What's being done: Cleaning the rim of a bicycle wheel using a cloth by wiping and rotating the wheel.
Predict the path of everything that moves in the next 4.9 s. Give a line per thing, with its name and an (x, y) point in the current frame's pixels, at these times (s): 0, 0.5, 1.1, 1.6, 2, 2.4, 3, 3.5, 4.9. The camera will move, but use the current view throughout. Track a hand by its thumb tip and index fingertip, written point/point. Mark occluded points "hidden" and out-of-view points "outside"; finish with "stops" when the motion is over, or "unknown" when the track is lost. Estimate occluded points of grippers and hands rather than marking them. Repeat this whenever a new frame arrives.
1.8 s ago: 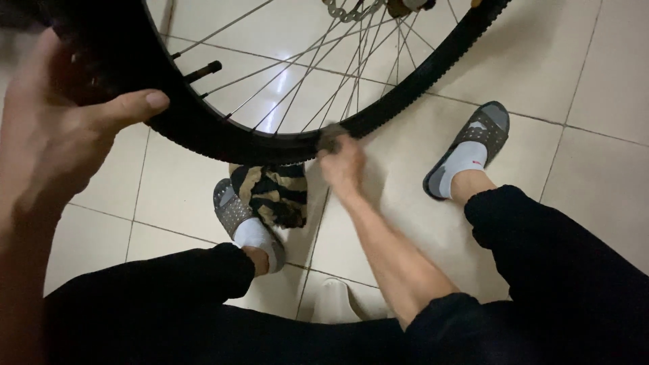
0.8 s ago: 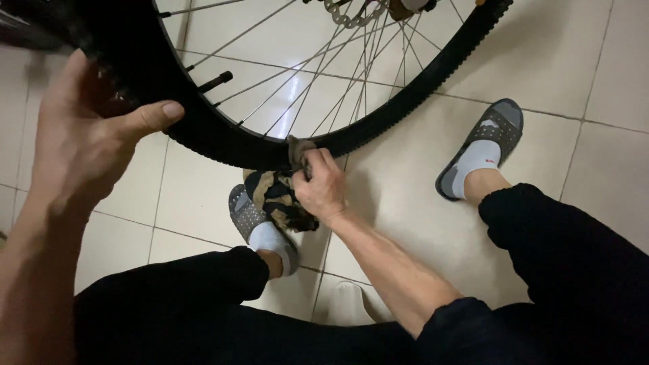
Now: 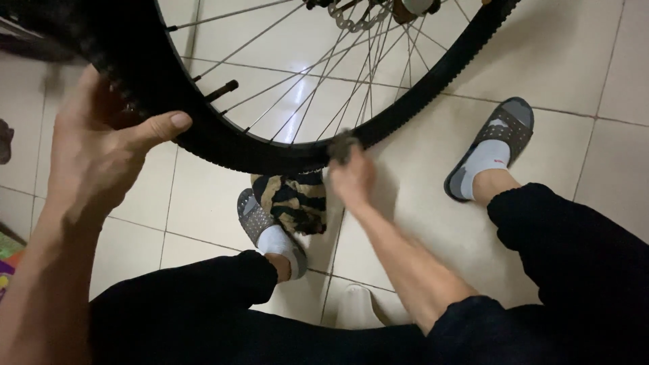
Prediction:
grey-brown cleaning cloth: (342, 148) (380, 130) (362, 132) (340, 136) (364, 143) (339, 147) (229, 125) (176, 83) (221, 156)
bicycle wheel with black tire: (309, 61) (306, 64) (304, 66) (300, 72) (296, 72) (293, 73) (312, 69) (291, 70) (288, 73)
left hand: (184, 123)/(150, 66) (179, 124)/(145, 63) (180, 124)/(145, 61) (182, 120)/(144, 60) (176, 119)/(142, 64) (170, 121)/(131, 64) (140, 99)/(152, 87) (124, 106)/(115, 45) (122, 110)/(122, 51)
right hand: (337, 163)/(341, 144) (382, 142)/(386, 133) (360, 154)/(360, 142) (351, 154)/(343, 141) (374, 153)/(373, 145) (333, 165)/(336, 159) (238, 151)/(225, 137) (164, 75)/(153, 41) (238, 169)/(224, 163)

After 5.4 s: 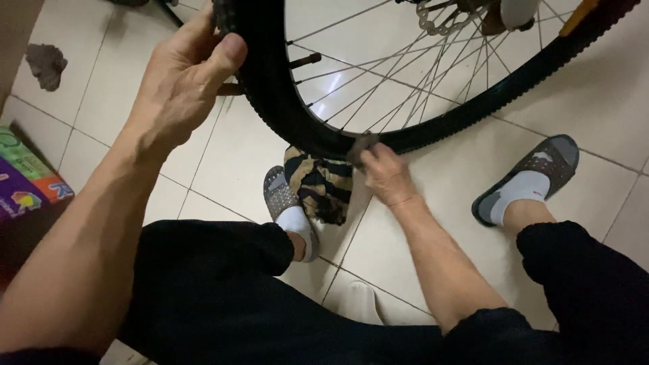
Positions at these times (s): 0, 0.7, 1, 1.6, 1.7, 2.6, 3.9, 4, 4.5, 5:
grey-brown cleaning cloth: (361, 149) (335, 139) (362, 143) (362, 139) (365, 140) (374, 148) (309, 128) (329, 140) (406, 154) (305, 137)
bicycle wheel with black tire: (411, 53) (405, 49) (406, 50) (403, 52) (403, 52) (404, 51) (399, 55) (398, 54) (402, 57) (393, 56)
right hand: (365, 162)/(364, 158) (331, 150)/(329, 132) (376, 158)/(367, 135) (353, 150)/(359, 137) (361, 156)/(368, 141) (368, 156)/(369, 148) (310, 153)/(308, 134) (334, 159)/(331, 143) (407, 161)/(412, 143) (306, 157)/(307, 136)

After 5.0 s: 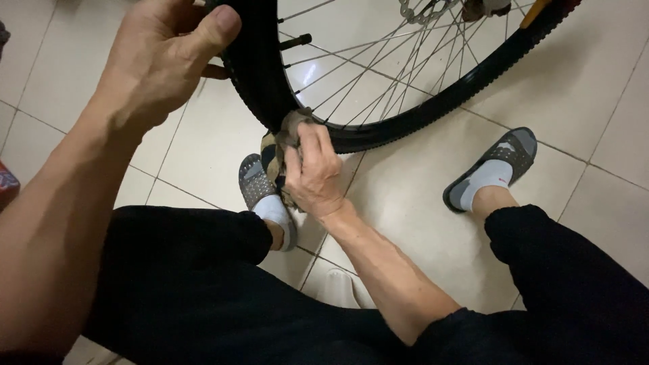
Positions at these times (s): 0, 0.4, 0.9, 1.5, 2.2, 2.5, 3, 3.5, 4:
grey-brown cleaning cloth: (293, 128) (376, 161) (365, 141) (359, 136) (379, 129) (360, 136) (364, 140) (412, 86) (412, 89)
left hand: (236, 21)/(239, 11) (235, 23)/(242, 13) (237, 27)/(243, 13) (238, 27)/(241, 21) (237, 29)/(246, 25) (242, 26)/(249, 21) (238, 28)/(244, 17) (237, 26)/(241, 9) (235, 27)/(241, 3)
right hand: (294, 148)/(295, 126) (391, 173)/(395, 148) (363, 155)/(357, 135) (360, 146)/(358, 125) (380, 144)/(376, 128) (360, 147)/(356, 132) (365, 144)/(362, 135) (421, 87)/(437, 67) (424, 81)/(436, 62)

